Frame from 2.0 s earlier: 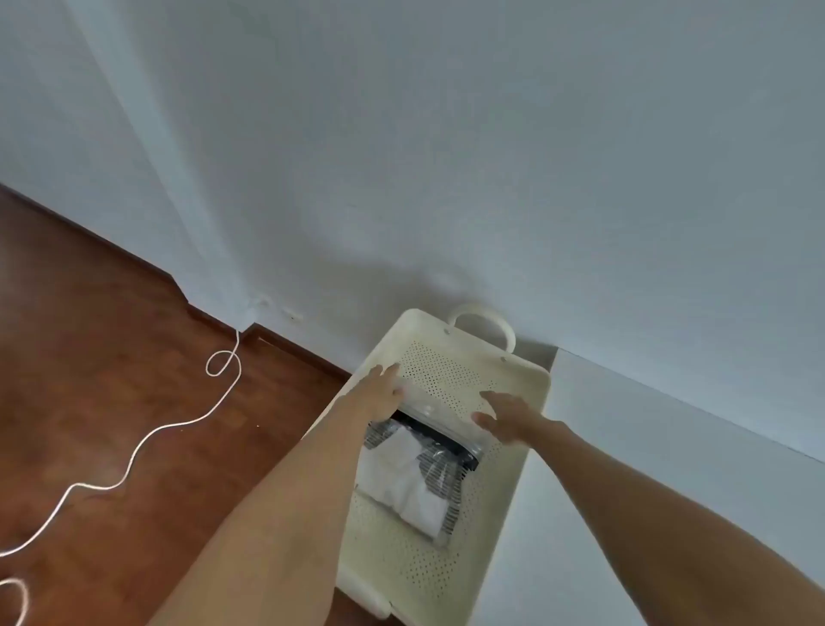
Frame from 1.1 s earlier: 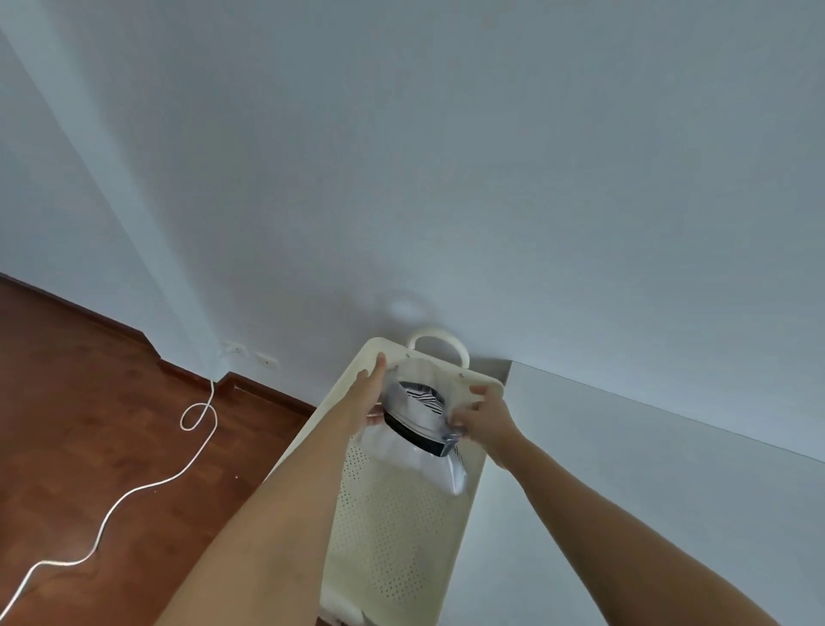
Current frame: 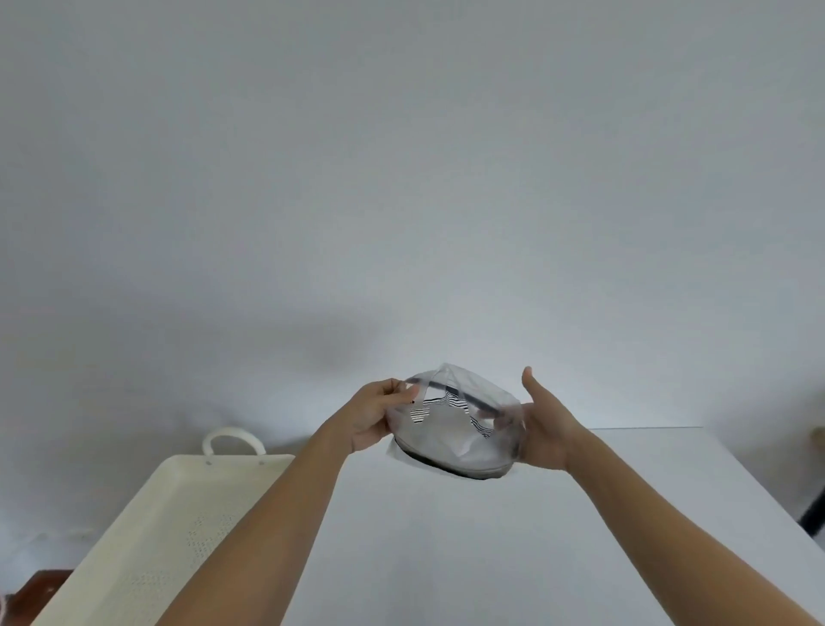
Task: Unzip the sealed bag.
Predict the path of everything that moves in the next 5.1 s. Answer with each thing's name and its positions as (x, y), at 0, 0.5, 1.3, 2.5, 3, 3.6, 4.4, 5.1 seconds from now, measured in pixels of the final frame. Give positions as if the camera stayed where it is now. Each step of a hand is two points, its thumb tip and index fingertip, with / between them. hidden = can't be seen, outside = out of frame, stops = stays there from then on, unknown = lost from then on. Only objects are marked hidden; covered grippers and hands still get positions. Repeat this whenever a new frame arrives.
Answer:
clear zip bag with black stripes and white contents: (455, 423) (445, 450) (424, 438) (430, 414) (429, 437) (438, 450) (439, 434) (433, 421)
left hand: (418, 395)/(401, 399) (398, 349)/(413, 414) (413, 385)/(401, 394) (402, 353)/(400, 357) (429, 374)/(420, 382) (431, 382)/(421, 385) (429, 376)/(428, 382) (412, 361)/(410, 370)
right hand: (519, 369)/(477, 419) (472, 418)/(471, 426) (459, 416)/(468, 419) (459, 380)/(476, 390) (440, 390)/(454, 396) (444, 386)/(452, 391) (448, 395)/(466, 402) (462, 382)/(480, 396)

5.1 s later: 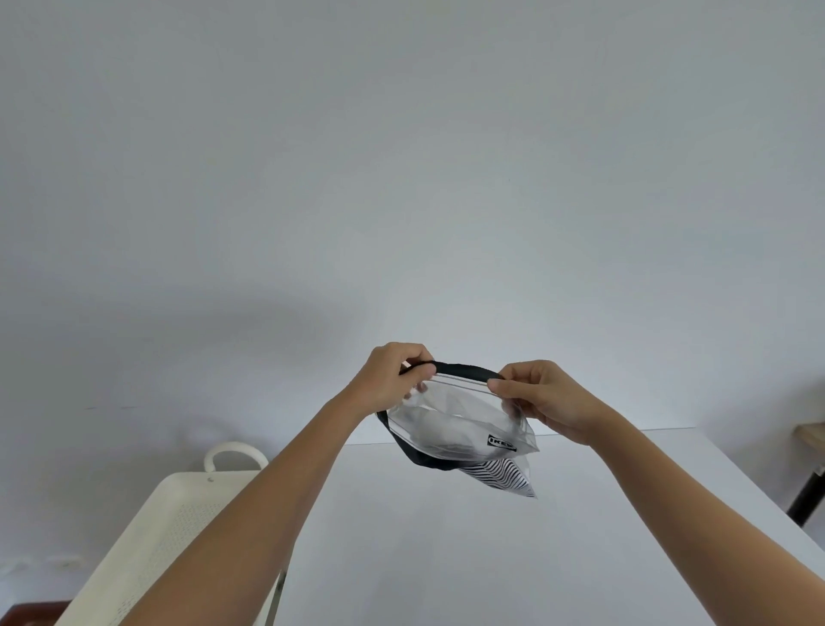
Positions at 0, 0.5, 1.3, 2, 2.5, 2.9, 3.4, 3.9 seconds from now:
clear zip bag with black stripes and white contents: (462, 426) (456, 432) (461, 415) (455, 422) (463, 433) (459, 432) (453, 442) (468, 470)
left hand: (432, 369)/(432, 378) (453, 395)/(450, 395) (442, 368)/(439, 375) (464, 374)/(455, 380) (446, 356)/(440, 366) (470, 364)/(470, 370) (469, 374)/(465, 384) (454, 363)/(454, 376)
right hand: (487, 387)/(504, 400) (476, 394)/(487, 400) (507, 363)/(521, 383) (492, 377)/(503, 384) (488, 371)/(498, 384) (496, 379)/(499, 382) (483, 399)/(493, 396) (485, 373)/(505, 388)

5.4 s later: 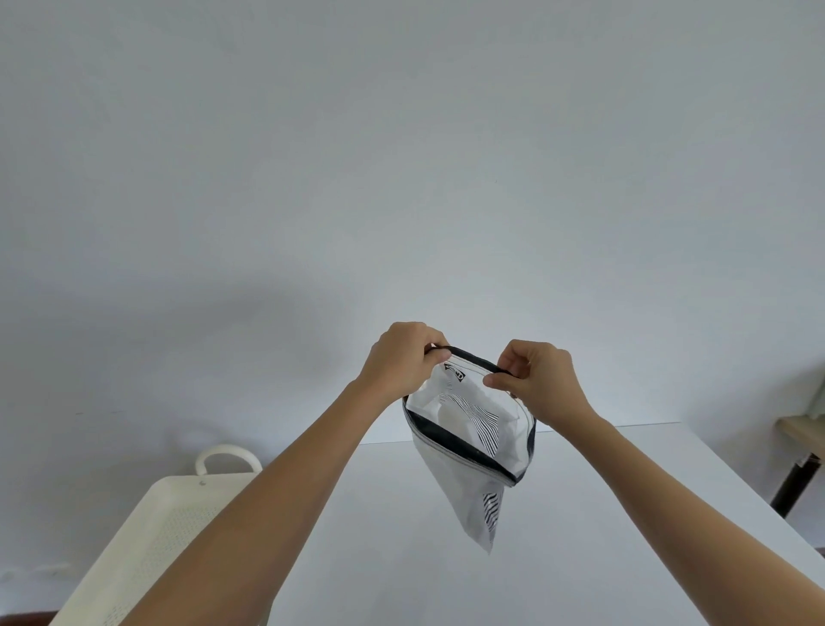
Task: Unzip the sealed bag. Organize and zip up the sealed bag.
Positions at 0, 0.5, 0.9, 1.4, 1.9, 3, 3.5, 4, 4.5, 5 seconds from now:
clear zip bag with black stripes and white contents: (470, 439) (475, 433) (448, 422) (467, 409) (485, 412) (511, 428) (483, 388) (466, 397) (486, 421) (468, 408)
left hand: (445, 348)/(448, 352) (424, 352)/(424, 365) (426, 349)/(423, 358) (430, 375)/(434, 373) (452, 376)/(453, 385) (478, 358)/(481, 355) (434, 312)/(440, 316) (407, 320)/(414, 323) (494, 328)/(491, 323) (479, 318)/(474, 325)
right hand: (484, 383)/(503, 380) (513, 388)/(505, 377) (455, 401)/(480, 410) (497, 362)/(507, 376) (518, 343)/(518, 327) (485, 336)/(490, 327) (523, 366)/(531, 354) (525, 377)/(543, 340) (497, 361)/(517, 325) (501, 386)/(510, 371)

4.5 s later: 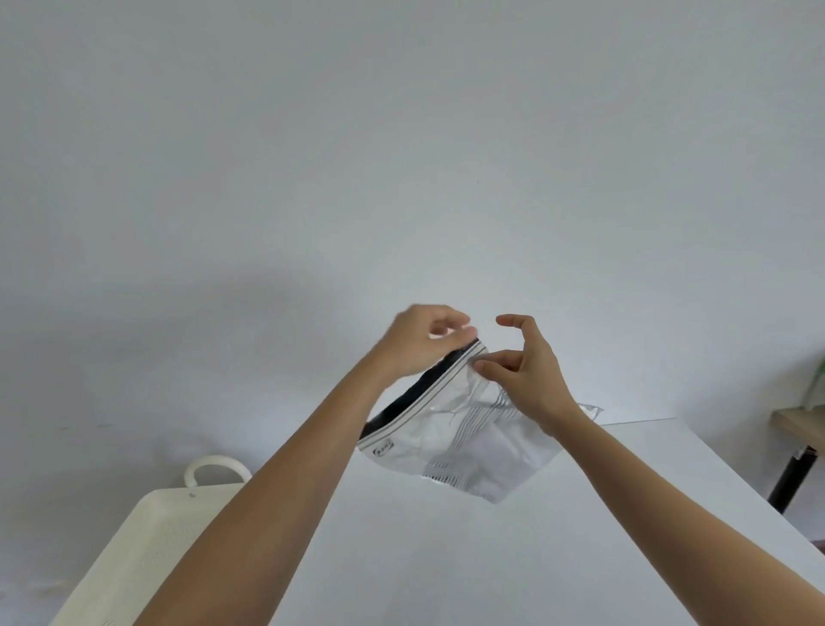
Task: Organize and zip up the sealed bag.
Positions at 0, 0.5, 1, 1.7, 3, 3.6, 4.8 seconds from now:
clear zip bag with black stripes and white contents: (467, 426) (447, 413) (452, 423) (466, 422) (477, 415) (505, 445) (503, 462)
left hand: (472, 331)/(470, 325) (457, 320)/(452, 328) (484, 329)/(477, 333) (418, 370)/(411, 363) (400, 349)/(396, 356) (428, 364)/(423, 373) (462, 377)/(442, 383)
right hand: (477, 364)/(495, 327) (481, 390)/(490, 373) (471, 393)/(477, 380) (522, 355)/(523, 349) (566, 347)/(572, 355) (590, 367)/(597, 379) (562, 382)/(578, 396)

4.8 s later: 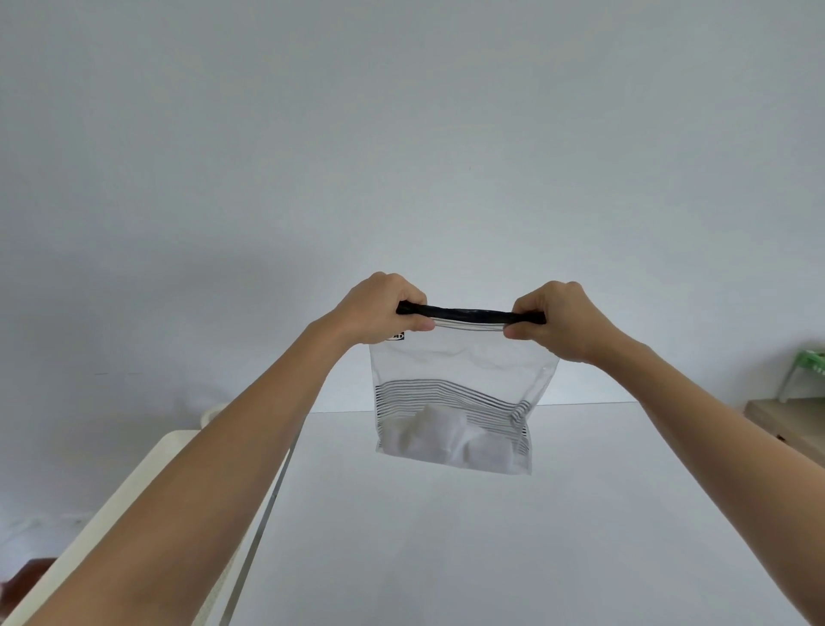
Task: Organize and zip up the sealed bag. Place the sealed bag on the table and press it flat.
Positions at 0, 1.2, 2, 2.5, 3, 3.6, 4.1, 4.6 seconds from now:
clear zip bag with black stripes and white contents: (458, 390) (469, 386) (450, 391) (431, 468) (419, 538) stops
left hand: (430, 322)/(414, 327) (448, 338)/(432, 336) (385, 376)/(384, 366) (374, 456)/(377, 459) (366, 501)/(369, 508) (413, 543)/(394, 516) (412, 547)/(393, 518) (404, 542)/(379, 514)
right hand: (511, 330)/(519, 339) (507, 331)/(512, 339) (495, 351)/(501, 355) (463, 407)/(465, 413) (465, 474)/(479, 478) (435, 543)/(457, 513) (434, 543)/(456, 516) (454, 538)/(476, 512)

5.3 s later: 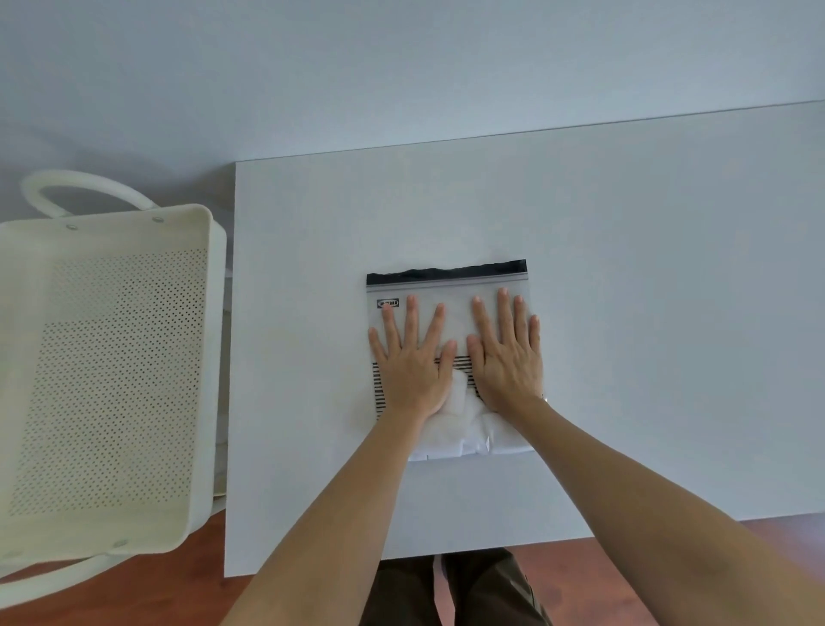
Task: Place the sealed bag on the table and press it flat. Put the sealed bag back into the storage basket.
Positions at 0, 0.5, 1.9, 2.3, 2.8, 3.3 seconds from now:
clear zip bag with black stripes and white contents: (452, 360) (451, 361) (462, 379) (467, 397) (349, 349) (93, 364)
left hand: (448, 342)/(436, 305) (424, 336)/(406, 300) (396, 397)/(401, 364) (386, 411)/(395, 381) (252, 387)/(231, 332) outside
right hand: (475, 336)/(482, 299) (476, 335)/(486, 298) (532, 377)/(525, 349) (556, 386)/(533, 359) (459, 324)/(432, 284) (198, 333)/(173, 294)

